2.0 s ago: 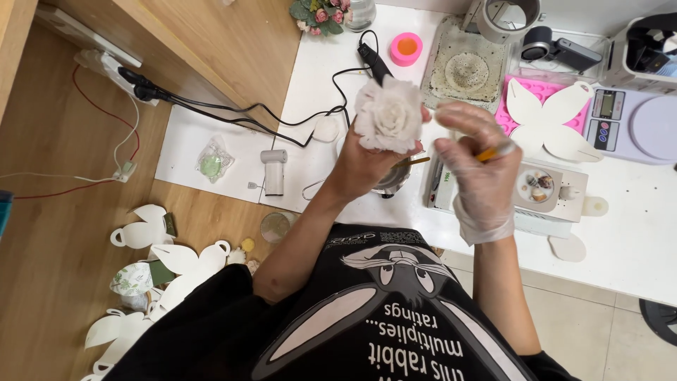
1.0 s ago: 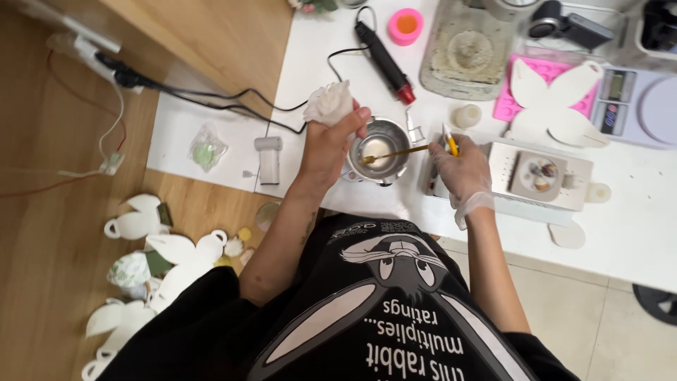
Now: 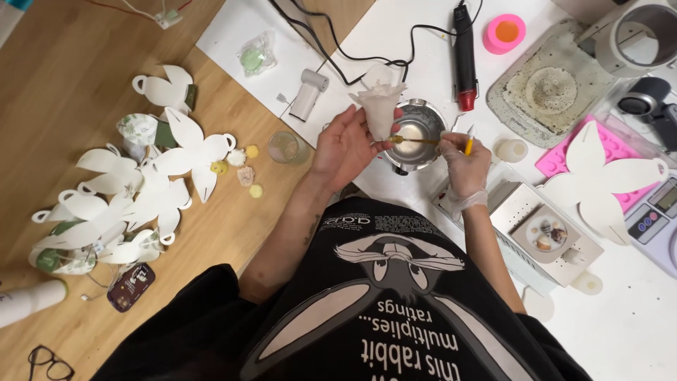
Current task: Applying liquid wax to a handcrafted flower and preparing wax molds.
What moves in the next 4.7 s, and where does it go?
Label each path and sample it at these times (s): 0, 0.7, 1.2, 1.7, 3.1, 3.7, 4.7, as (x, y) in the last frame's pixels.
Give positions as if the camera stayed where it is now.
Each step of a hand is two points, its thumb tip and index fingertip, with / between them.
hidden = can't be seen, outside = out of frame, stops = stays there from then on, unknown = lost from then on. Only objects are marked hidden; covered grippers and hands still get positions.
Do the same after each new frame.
white wax flower: (380, 108) (390, 91) (413, 96) (428, 100) (429, 84) (429, 85) (416, 93)
yellow sculpting tool: (469, 146) (541, 173) (574, 172) (556, 178) (569, 217) (542, 214) (605, 256)
long gold spoon: (421, 141) (467, 132) (488, 114) (481, 110) (507, 132) (490, 128) (544, 160)
left hand: (351, 105)/(390, 101) (380, 98)/(391, 88) (403, 100)/(416, 99) (416, 102)/(431, 106) (414, 82)/(439, 80) (415, 89)/(432, 82) (398, 88)/(425, 94)
right hand: (444, 143)/(445, 137) (518, 141)/(510, 139) (547, 131)/(537, 133) (529, 130)/(528, 127) (555, 155)/(547, 153) (527, 153)/(524, 150) (596, 192)/(592, 188)

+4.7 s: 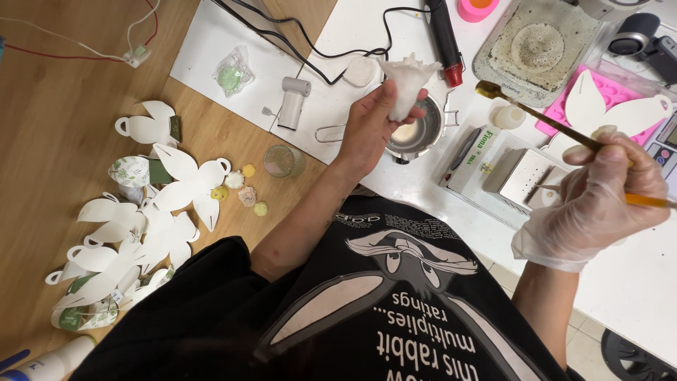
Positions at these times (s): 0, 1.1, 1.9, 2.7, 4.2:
white wax flower: (407, 86) (400, 89) (508, 145) (626, 278) (625, 281)
yellow sculpting tool: (640, 200) (485, 128) (548, 195) (621, 322) (635, 302)
long gold spoon: (545, 120) (441, 133) (397, 144) stops
left hand: (389, 86)/(414, 84) (374, 78)/(432, 82) (471, 120)/(505, 127) (549, 207)/(552, 218) (531, 207)/(527, 216)
right hand: (614, 141)/(608, 138) (456, 127)/(482, 109) (471, 170)/(532, 123) (581, 279)/(622, 267) (611, 292)/(638, 289)

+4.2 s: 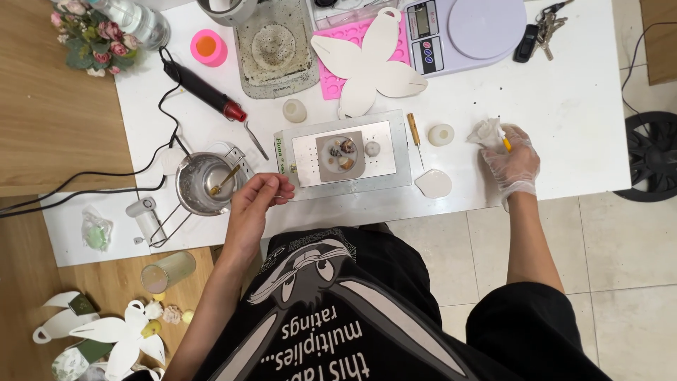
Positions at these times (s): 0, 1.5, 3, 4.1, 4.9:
white wax flower: (487, 133) (380, 118) (357, 91) (272, 116) (280, 119)
yellow sculpting tool: (507, 144) (418, 131) (387, 103) (284, 99) (289, 104)
left hand: (272, 179)/(287, 183) (324, 124)/(334, 117) (253, 120)/(262, 109) (250, 98)/(274, 114) (265, 105)/(282, 114)
right hand: (483, 152)/(503, 130) (373, 142)/(382, 103) (344, 122)/(351, 85) (286, 124)/(285, 111) (292, 124)/(290, 111)

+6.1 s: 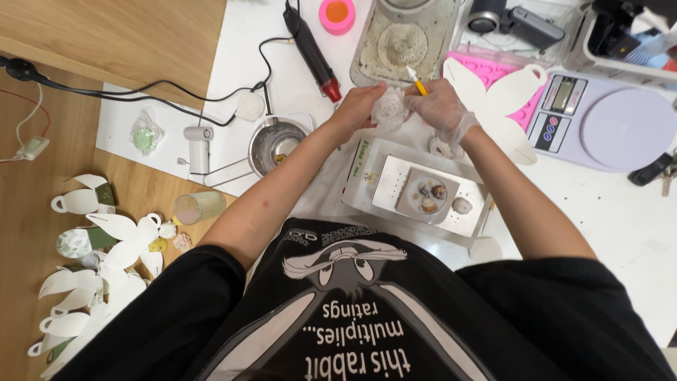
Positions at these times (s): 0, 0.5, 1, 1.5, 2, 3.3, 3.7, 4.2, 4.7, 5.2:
white wax flower: (390, 108) outside outside outside outside (124, 239) (183, 243) (172, 230) (280, 195) (385, 93)
yellow sculpting tool: (420, 87) outside outside outside outside (249, 179) (228, 186) (249, 192) (464, 215) (551, 319)
left hand: (383, 82)/(393, 96) outside outside outside (508, 59)/outside (137, 250)/(114, 233) (203, 247)/(156, 238) (196, 236)/(145, 223) (292, 222)/(260, 160) (377, 116)/(391, 59)
right hand: (407, 100)/(401, 98) outside outside outside outside (231, 183)/(230, 184) (219, 194)/(217, 194) (234, 198)/(235, 196) (430, 199)/(425, 189) (523, 290)/(515, 278)

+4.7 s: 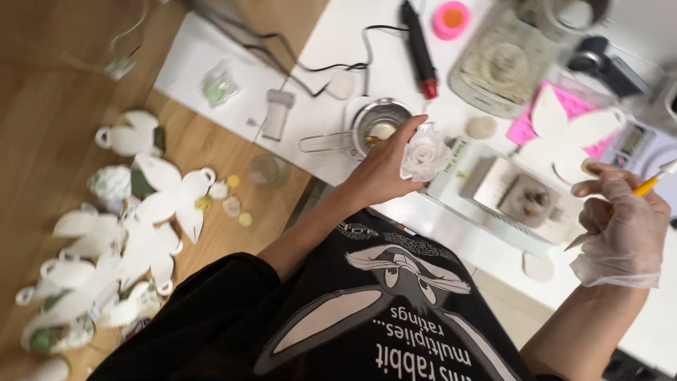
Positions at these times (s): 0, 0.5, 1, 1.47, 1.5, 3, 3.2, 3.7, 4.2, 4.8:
white wax flower: (425, 153) (505, 101) (469, 103) (498, 127) (499, 128) (509, 164) (513, 167) (508, 166) (513, 166) (504, 140)
yellow sculpting tool: (643, 188) outside outside outside outside (647, 261) (648, 267) (655, 277) outside (608, 255)
left hand: (422, 184)/(423, 114) (491, 119)/(524, 73) (452, 113)/(484, 83) (477, 137)/(507, 109) (480, 139)/(509, 111) (512, 183)/(500, 143) (515, 184)/(502, 143) (515, 184)/(495, 143) (509, 187)/(494, 145) (452, 182)/(450, 153)
right hand: (604, 174)/(593, 167) (649, 277)/(636, 268) (641, 300)/(629, 291) (612, 258)/(602, 252) (611, 257)/(601, 250) (589, 246)/(583, 242) (590, 250)/(583, 246) (596, 259)/(588, 255) (632, 288)/(626, 285) (579, 259)/(610, 262)

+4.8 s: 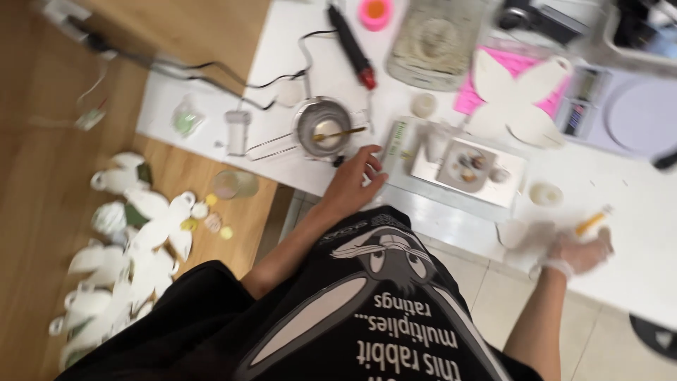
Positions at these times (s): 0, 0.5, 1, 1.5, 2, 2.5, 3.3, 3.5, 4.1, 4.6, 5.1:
yellow sculpting tool: (588, 223) (568, 200) stops
long gold spoon: (340, 133) (340, 133) (340, 133) (342, 123) (342, 124) (339, 131) (337, 116) (337, 115) (339, 103) (312, 102) (336, 122)
white silicone petal mold: (290, 92) (290, 92) (290, 92) (288, 88) (264, 105) (285, 136) (264, 109) (250, 96) (277, 91) (290, 99) (270, 98)
left hand: (386, 176)/(380, 149) (281, 141)/(281, 137) (279, 89)/(272, 80) (289, 93)/(283, 77) (260, 99)/(261, 93) (285, 131)/(291, 128) (261, 99)/(260, 107) (242, 85)/(251, 82) (262, 85)/(278, 85) (275, 91)/(290, 92) (256, 91)/(272, 92)
right hand: (570, 231)/(603, 230) (575, 220)/(591, 206) (387, 145)/(383, 149) (348, 119)/(379, 111) (363, 113)/(367, 115) (352, 125)/(352, 120) (341, 114)/(350, 108) (343, 115)/(349, 110) (365, 109)/(358, 104) (331, 100)/(325, 99) (349, 114)/(344, 113)

